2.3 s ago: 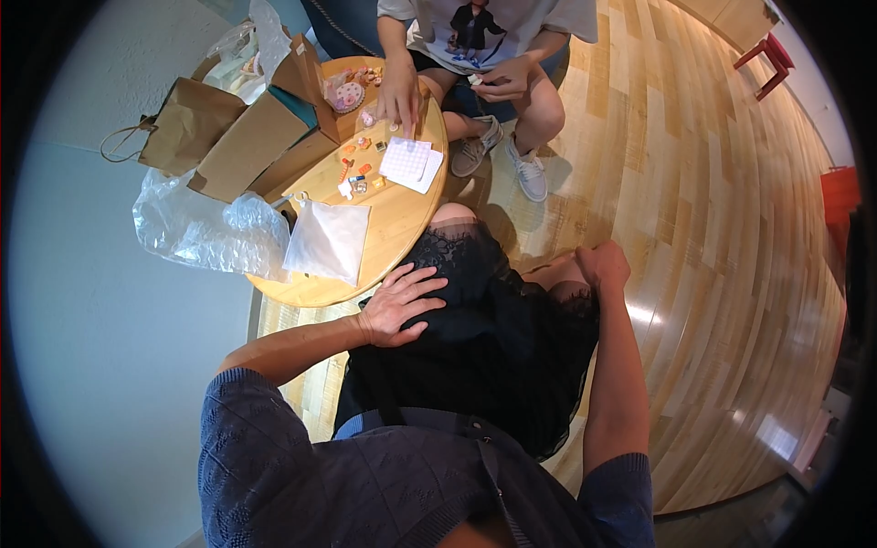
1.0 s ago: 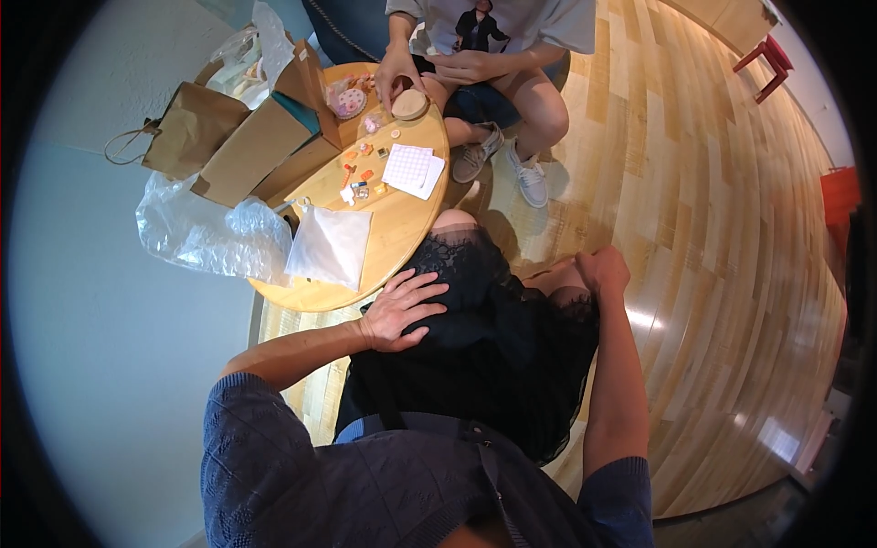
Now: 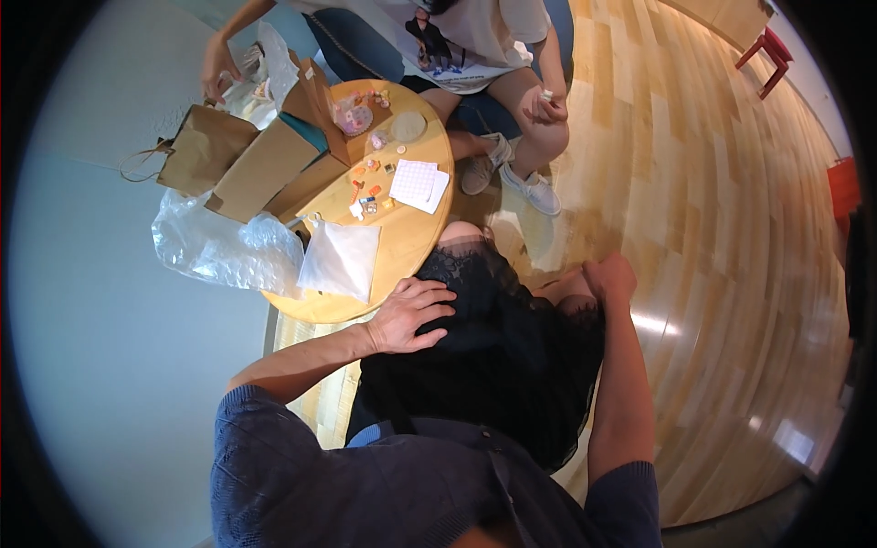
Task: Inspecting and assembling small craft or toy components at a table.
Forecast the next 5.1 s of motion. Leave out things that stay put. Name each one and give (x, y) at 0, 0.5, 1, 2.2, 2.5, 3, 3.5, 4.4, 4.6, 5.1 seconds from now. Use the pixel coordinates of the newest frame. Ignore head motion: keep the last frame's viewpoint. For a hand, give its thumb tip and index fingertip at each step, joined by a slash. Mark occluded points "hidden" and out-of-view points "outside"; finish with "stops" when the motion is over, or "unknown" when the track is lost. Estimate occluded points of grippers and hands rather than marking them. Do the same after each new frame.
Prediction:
round pink and white miniature diorama: (354, 116) (354, 116) (359, 114) (367, 137) (355, 194) (340, 274) (325, 257) (314, 294) (315, 297) (321, 281)
left hand: (439, 332)/(453, 310) (402, 185)/(394, 165) (365, 128)/(338, 112) (373, 154)/(362, 126) (352, 216)/(342, 174) (325, 279)/(313, 221) (305, 291)/(327, 212) (268, 276)/(364, 221) (255, 272)/(364, 227) (302, 301)/(367, 227)
right hand: (593, 265)/(605, 270) (592, 265)/(604, 273) (590, 266)/(603, 277) (597, 264)/(610, 266) (588, 257)/(595, 242) (368, 329)/(391, 182) (341, 311)/(375, 190) (328, 317)/(341, 233) (346, 302)/(351, 243) (379, 284)/(385, 244)

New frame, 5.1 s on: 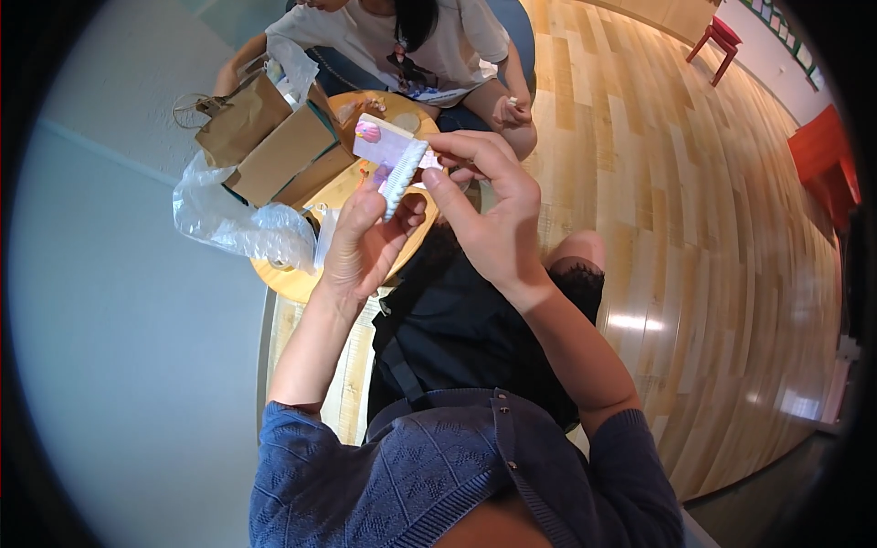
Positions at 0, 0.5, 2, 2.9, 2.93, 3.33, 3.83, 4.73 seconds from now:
round pink and white miniature diorama: (392, 164) (405, 167) (459, 198) (435, 196) (433, 196) (430, 191) (429, 195) (425, 175)
left hand: (364, 196)/(403, 163) (420, 211)/(391, 145) (417, 220)/(418, 189) (401, 185)/(409, 183) (401, 182)/(409, 181) (396, 174)/(409, 178) (392, 179)/(407, 178) (389, 180)/(408, 168)
right hand: (430, 175)/(438, 142) (449, 166)/(446, 139) (443, 247)/(461, 158) (442, 230)/(442, 165) (442, 229)/(442, 165) (430, 229)/(439, 163) (432, 229)/(440, 166) (417, 202)/(443, 155)

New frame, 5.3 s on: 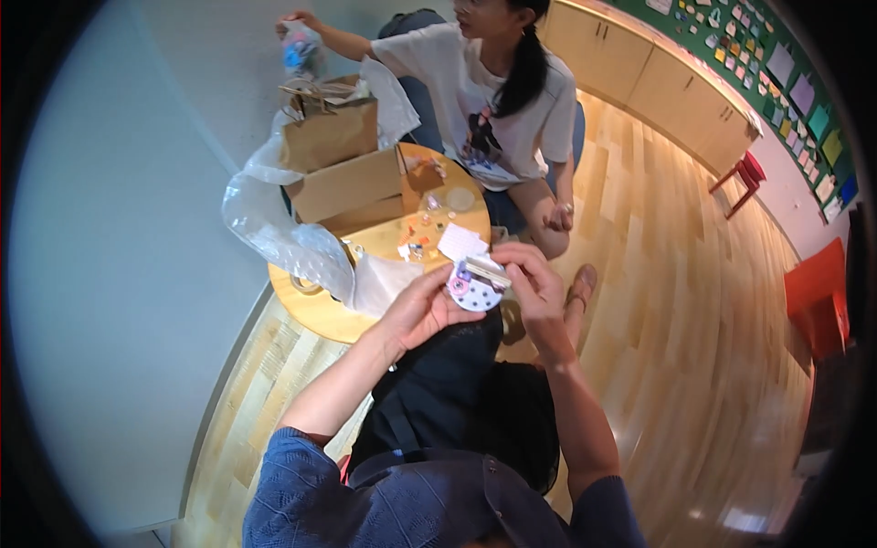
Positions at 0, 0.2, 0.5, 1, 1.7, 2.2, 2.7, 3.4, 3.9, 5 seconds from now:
round pink and white miniature diorama: (477, 282) (474, 284) (475, 280) (487, 247) (485, 245) (481, 237) (478, 232) (470, 221) (481, 223) (492, 243)
left hand: (446, 263)/(474, 266) (445, 264)/(473, 267) (445, 261)/(474, 264) (455, 231)/(482, 232) (454, 225)/(482, 227) (451, 224)/(478, 222) (448, 224)/(473, 220) (442, 226)/(465, 216) (455, 230)/(471, 226) (461, 240)/(475, 252)
right hand: (511, 268)/(499, 261) (508, 270)/(495, 263) (509, 266)/(497, 259) (524, 232)/(511, 224) (524, 230)/(508, 225) (519, 230)/(509, 219) (518, 233)/(510, 221) (501, 247)/(500, 226) (502, 242)/(508, 226) (513, 245)/(518, 243)

